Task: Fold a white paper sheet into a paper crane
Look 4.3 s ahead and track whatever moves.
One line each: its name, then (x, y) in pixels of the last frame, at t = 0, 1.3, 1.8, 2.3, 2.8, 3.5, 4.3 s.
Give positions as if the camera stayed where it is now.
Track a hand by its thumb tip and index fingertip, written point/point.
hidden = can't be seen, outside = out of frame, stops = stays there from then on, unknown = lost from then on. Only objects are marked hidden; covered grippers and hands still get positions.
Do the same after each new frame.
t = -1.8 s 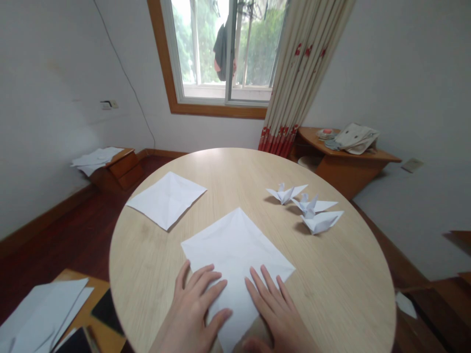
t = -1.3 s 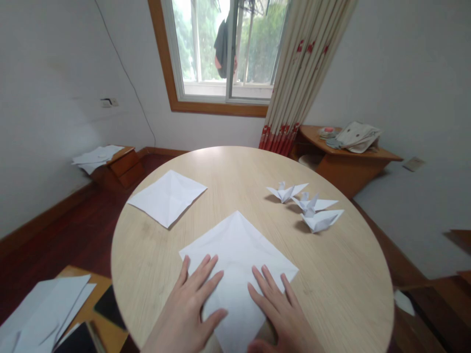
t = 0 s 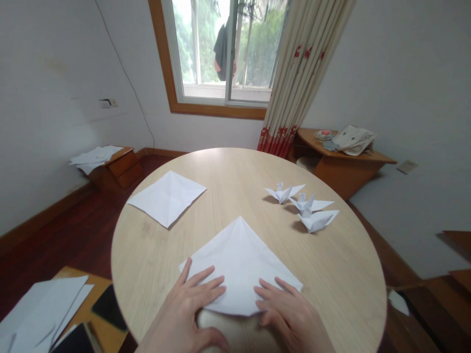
left hand: (224, 347)/(231, 288) (206, 276)/(215, 252) (219, 291)/(233, 275) (223, 292)/(234, 271) (227, 293)/(233, 271) (228, 293)/(234, 271) (231, 294)/(235, 272)
right hand: (262, 305)/(257, 317) (261, 296)/(248, 271) (271, 297)/(249, 267) (264, 303)/(242, 274) (259, 303)/(237, 275) (247, 298)/(238, 271) (255, 294)/(251, 264)

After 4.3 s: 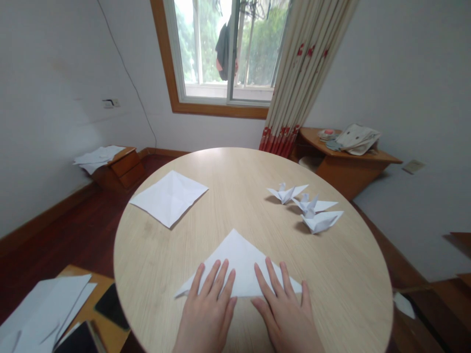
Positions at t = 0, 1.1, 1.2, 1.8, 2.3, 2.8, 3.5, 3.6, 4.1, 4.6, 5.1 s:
white square paper sheet: (239, 270) (249, 271) (250, 271) (251, 273) (251, 273) (251, 273) (251, 273) (250, 273) (251, 273) (246, 267) (248, 263)
left hand: (233, 295)/(237, 273) (198, 286)/(199, 284) (196, 288)/(198, 287) (202, 295)/(199, 302) (195, 289)/(190, 300) (198, 288)/(199, 274) (197, 284)/(202, 268) (196, 284)/(201, 266) (188, 284)/(198, 266) (215, 279)/(218, 258) (214, 270)/(220, 255)
right hand: (257, 295)/(253, 265) (245, 309)/(240, 274) (228, 323)/(227, 282) (208, 344)/(215, 287) (207, 340)/(214, 287) (219, 322)/(217, 285) (252, 305)/(241, 277) (254, 304)/(243, 277) (268, 296)/(260, 269) (259, 291)/(253, 264) (262, 286)/(259, 259)

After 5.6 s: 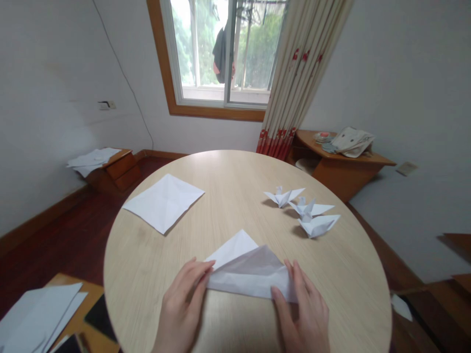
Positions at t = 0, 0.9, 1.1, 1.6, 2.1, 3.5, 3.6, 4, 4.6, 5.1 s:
white square paper sheet: (245, 269) (237, 277) (237, 283) (238, 283) (241, 276) (242, 270) (242, 270) (243, 269) (244, 269) (247, 269)
left hand: (205, 278)/(212, 268) (191, 275)/(197, 266) (198, 275)/(203, 265) (220, 303)/(225, 275) (222, 305)/(234, 295) (236, 323)/(237, 306) (235, 320)/(238, 306) (229, 315)/(233, 309) (228, 310)/(232, 312) (221, 301)/(231, 299)
right hand: (276, 291)/(294, 262) (280, 320)/(268, 298) (278, 315)/(264, 291) (251, 310)/(237, 286) (249, 305)/(240, 276) (263, 339)/(248, 293) (265, 338)/(250, 296) (277, 335)/(252, 307) (286, 310)/(271, 304) (284, 282)/(287, 293)

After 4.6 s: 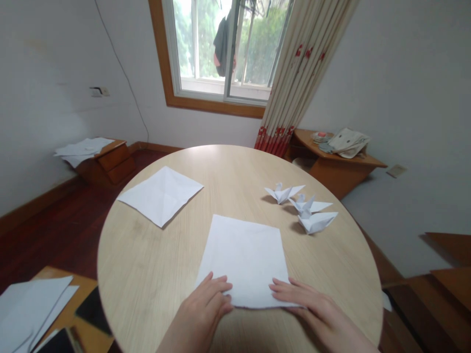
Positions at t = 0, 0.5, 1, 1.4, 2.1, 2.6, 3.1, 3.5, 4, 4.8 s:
white square paper sheet: (244, 263) (248, 263) (251, 263) (250, 262) (242, 263) (236, 263) (235, 265) (235, 266) (231, 265) (216, 252)
left hand: (229, 304)/(232, 305) (223, 294)/(231, 292) (219, 291)/(222, 300) (221, 292)/(223, 303) (224, 301)/(233, 302) (224, 301)/(239, 291) (222, 304)/(243, 292) (224, 303)/(243, 290) (227, 298)/(242, 287) (217, 285)/(229, 269)
right hand: (286, 303)/(271, 297) (285, 276)/(286, 286) (290, 275)/(290, 265) (274, 281)/(262, 269) (261, 274)/(251, 282) (251, 265)/(250, 271) (250, 270)/(247, 275) (255, 272)/(247, 276) (253, 271)/(238, 266) (250, 261)/(249, 267)

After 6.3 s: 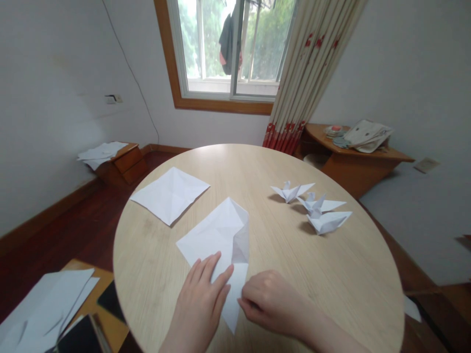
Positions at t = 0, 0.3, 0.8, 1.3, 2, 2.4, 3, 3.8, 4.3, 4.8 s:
white square paper sheet: (221, 250) (221, 251) (221, 251) (223, 250) (227, 250) (230, 250) (232, 251) (234, 257) (236, 265) (231, 270)
left hand: (223, 281)/(234, 268) (222, 281)/(233, 268) (222, 281)/(233, 268) (228, 290)/(235, 268) (228, 294)/(235, 275) (229, 306)/(244, 283) (243, 347)/(247, 279) (240, 318)/(246, 295) (227, 293)/(226, 307) (226, 286)/(219, 294)
right hand: (245, 296)/(250, 307) (243, 312)/(250, 322) (244, 324)/(252, 335) (251, 276)/(244, 279) (264, 269)/(244, 259) (264, 267)/(250, 269) (264, 264)/(253, 269) (268, 276)/(256, 278) (277, 295)/(259, 287) (273, 295)/(262, 280)

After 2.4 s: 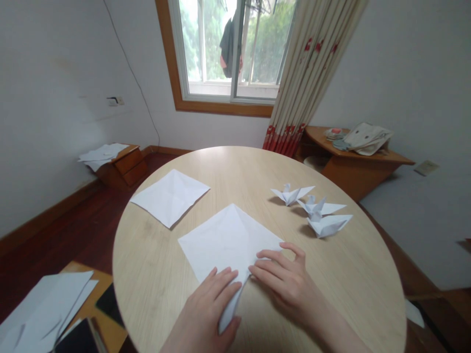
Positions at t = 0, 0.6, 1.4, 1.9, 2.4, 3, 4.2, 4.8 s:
white square paper sheet: (230, 253) (232, 254) (234, 261) (236, 269) (231, 274) (231, 282) (227, 289) (229, 288)
left hand: (229, 311)/(244, 287) (243, 352)/(247, 283) (240, 323)/(246, 300) (227, 297)/(225, 311) (226, 291)/(218, 298) (216, 285)/(212, 282) (218, 297)/(216, 312) (233, 284)/(241, 278)
right hand: (265, 270)/(250, 272) (265, 268)/(253, 273) (268, 280)/(256, 282) (277, 299)/(259, 292) (274, 300)/(263, 284) (281, 294)/(278, 306) (264, 324)/(258, 291) (260, 321)/(249, 291)

